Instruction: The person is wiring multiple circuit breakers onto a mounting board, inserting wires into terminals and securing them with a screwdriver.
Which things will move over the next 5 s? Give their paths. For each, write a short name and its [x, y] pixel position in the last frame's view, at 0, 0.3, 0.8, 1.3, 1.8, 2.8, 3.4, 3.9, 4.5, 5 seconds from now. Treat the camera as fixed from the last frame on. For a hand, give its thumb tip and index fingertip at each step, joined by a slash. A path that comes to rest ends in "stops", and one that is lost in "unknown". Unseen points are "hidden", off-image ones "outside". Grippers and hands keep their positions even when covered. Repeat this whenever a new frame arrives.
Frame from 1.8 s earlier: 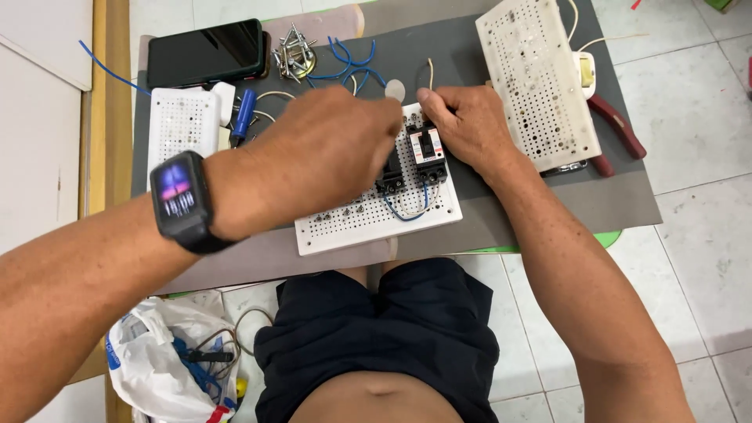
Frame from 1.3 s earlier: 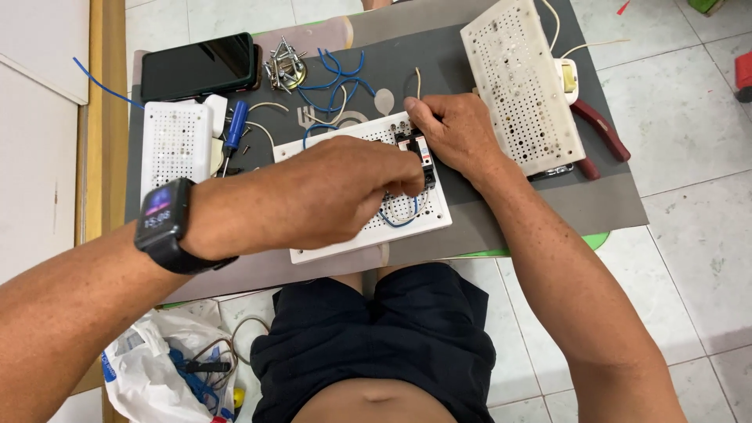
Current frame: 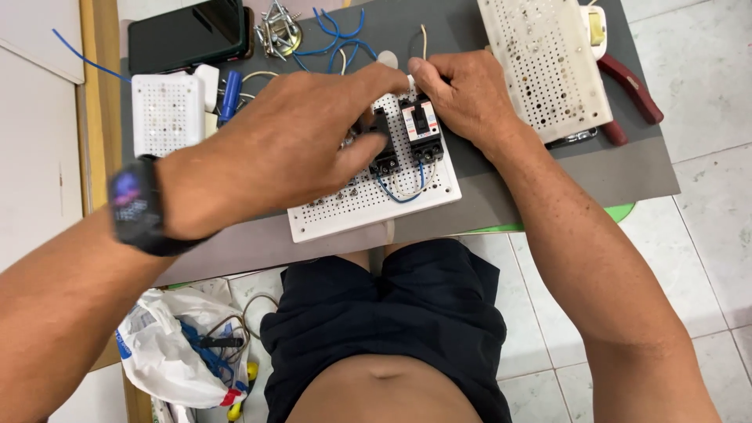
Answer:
left hand: [375, 139]/[404, 89] [382, 128]/[374, 83] [376, 123]/[329, 121] [385, 115]/[350, 98] [347, 115]/[360, 103] [348, 137]/[393, 108] [355, 116]/[361, 113] [373, 138]/[371, 107] [350, 125]/[377, 95] [379, 111]/[355, 85]

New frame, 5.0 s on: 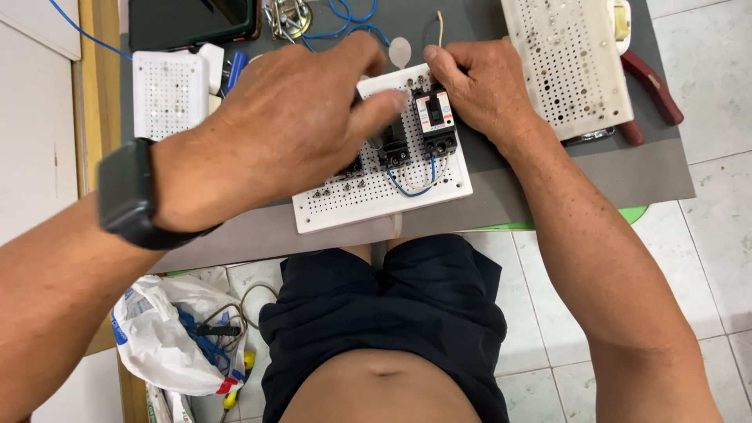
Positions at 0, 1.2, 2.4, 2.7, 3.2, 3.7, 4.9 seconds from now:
left hand: [398, 100]/[373, 72] [400, 127]/[393, 77] [384, 139]/[333, 134] [349, 118]/[339, 145] [355, 122]/[321, 124] [371, 138]/[323, 136] [407, 116]/[401, 92]
right hand: [432, 51]/[447, 92] [433, 52]/[459, 92] stops

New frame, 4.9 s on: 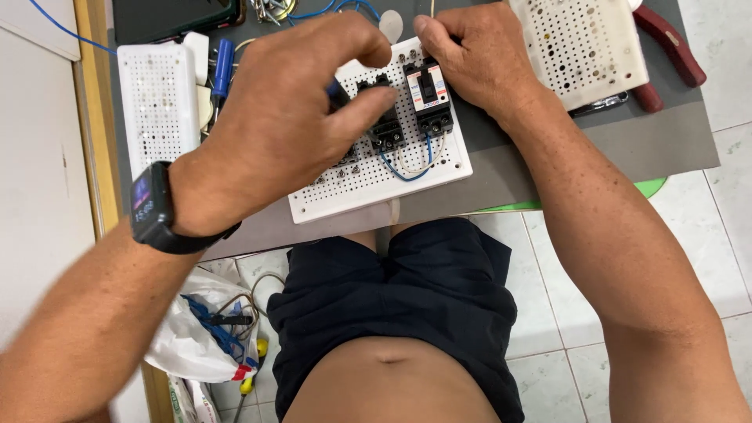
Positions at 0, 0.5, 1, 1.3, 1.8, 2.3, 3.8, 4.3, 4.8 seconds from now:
screwdriver with blue cap and dark handle: [337, 93] [350, 73] [335, 92] [320, 80] [313, 86] [318, 90] [326, 91] [344, 99] [324, 101]
short blue wire: [412, 179] [412, 179] [412, 179] [412, 179] [412, 179] [412, 179] [427, 162] [439, 154] [414, 181]
white mounting board with circuit breakers: [371, 135] [370, 132] [370, 131] [370, 130] [349, 137] [349, 137] [356, 135] [363, 135] [368, 130]
left hand: [388, 91]/[378, 64] [379, 86]/[355, 43] [349, 106]/[364, 36] [367, 73]/[326, 55] [352, 83]/[327, 34] [322, 103]/[341, 41] [353, 110]/[342, 49] [340, 110]/[359, 81] [349, 107]/[350, 75]
right hand: [422, 20]/[459, 62] [424, 16]/[452, 59] [426, 18]/[456, 61] [424, 17]/[452, 64] [461, 4]/[458, 32] [295, 159]/[294, 131] [396, 188]/[412, 205] [424, 172]/[471, 203] [419, 176]/[435, 160]

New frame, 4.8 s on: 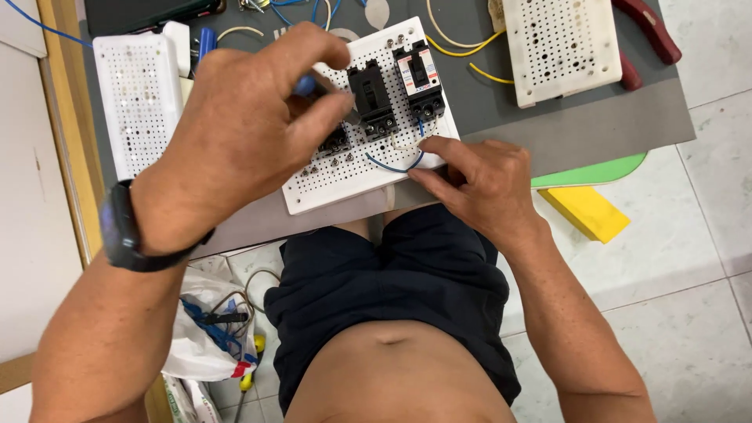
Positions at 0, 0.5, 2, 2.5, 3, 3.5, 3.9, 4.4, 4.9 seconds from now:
screwdriver with blue cap and dark handle: [317, 90] [316, 85] [321, 107] [325, 106] [322, 110] [342, 103] [347, 105] [332, 110] [339, 113]
short blue wire: [407, 169] [411, 171] [424, 170] stops
left hand: [343, 96]/[343, 63] [349, 100]/[328, 85] [357, 108]/[329, 114] [357, 109]/[332, 114] [356, 113]/[328, 114] [375, 110]/[352, 110] [379, 116]/[362, 105] [362, 119]/[349, 115] [369, 123]/[352, 114]
right hand: [411, 165]/[426, 148] [410, 169]/[415, 163] [412, 172]/[428, 174] stops

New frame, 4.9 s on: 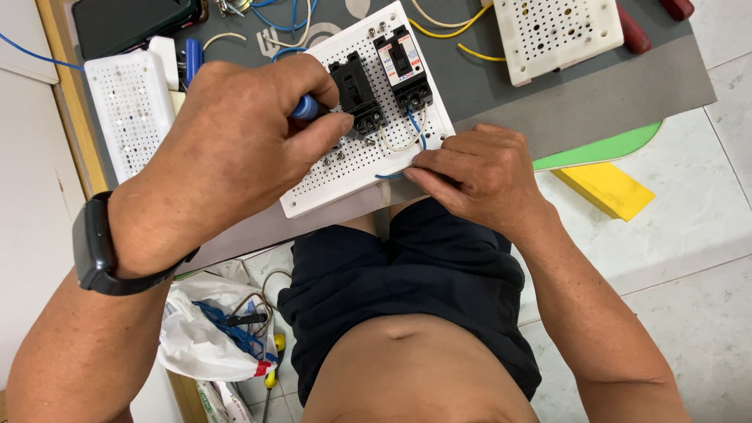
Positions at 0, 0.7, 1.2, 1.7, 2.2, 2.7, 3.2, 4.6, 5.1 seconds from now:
screwdriver with blue cap and dark handle: [313, 110] [331, 113] [325, 114] [329, 119] [324, 120] [316, 126] [321, 126] [322, 124] [329, 124]
left hand: [345, 117]/[326, 110] [360, 122]/[343, 110] [355, 122]/[337, 108] [361, 124]/[341, 113] [349, 123]/[338, 115] [339, 129]/[331, 122] [341, 128]/[332, 122] [348, 127]/[335, 123] [354, 129]/[342, 122]

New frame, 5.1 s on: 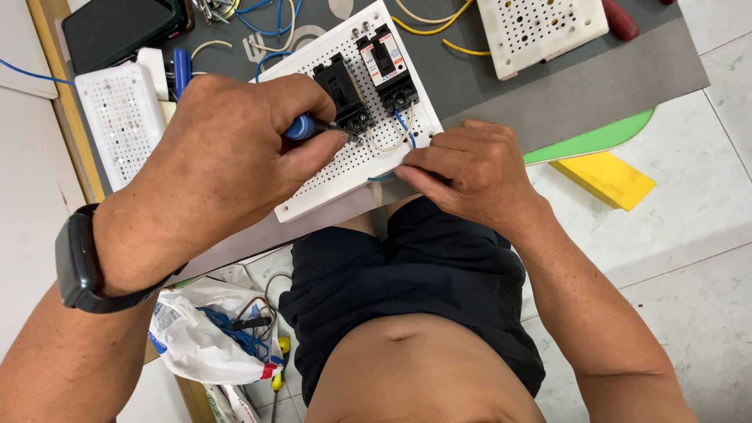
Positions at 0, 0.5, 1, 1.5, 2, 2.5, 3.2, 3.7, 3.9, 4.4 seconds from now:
screwdriver with blue cap and dark handle: [310, 127] [310, 112] [318, 100] [314, 101] [328, 116] [333, 123] [345, 132] hidden hidden hidden
left hand: [336, 130]/[323, 124] [309, 120]/[329, 121] [319, 103]/[326, 95] [348, 100]/[320, 83] [336, 89]/[281, 106] [335, 110]/[282, 121] [310, 113]/[297, 115] [306, 120]/[312, 141] [342, 143]/[279, 148] [345, 137]/[284, 129]

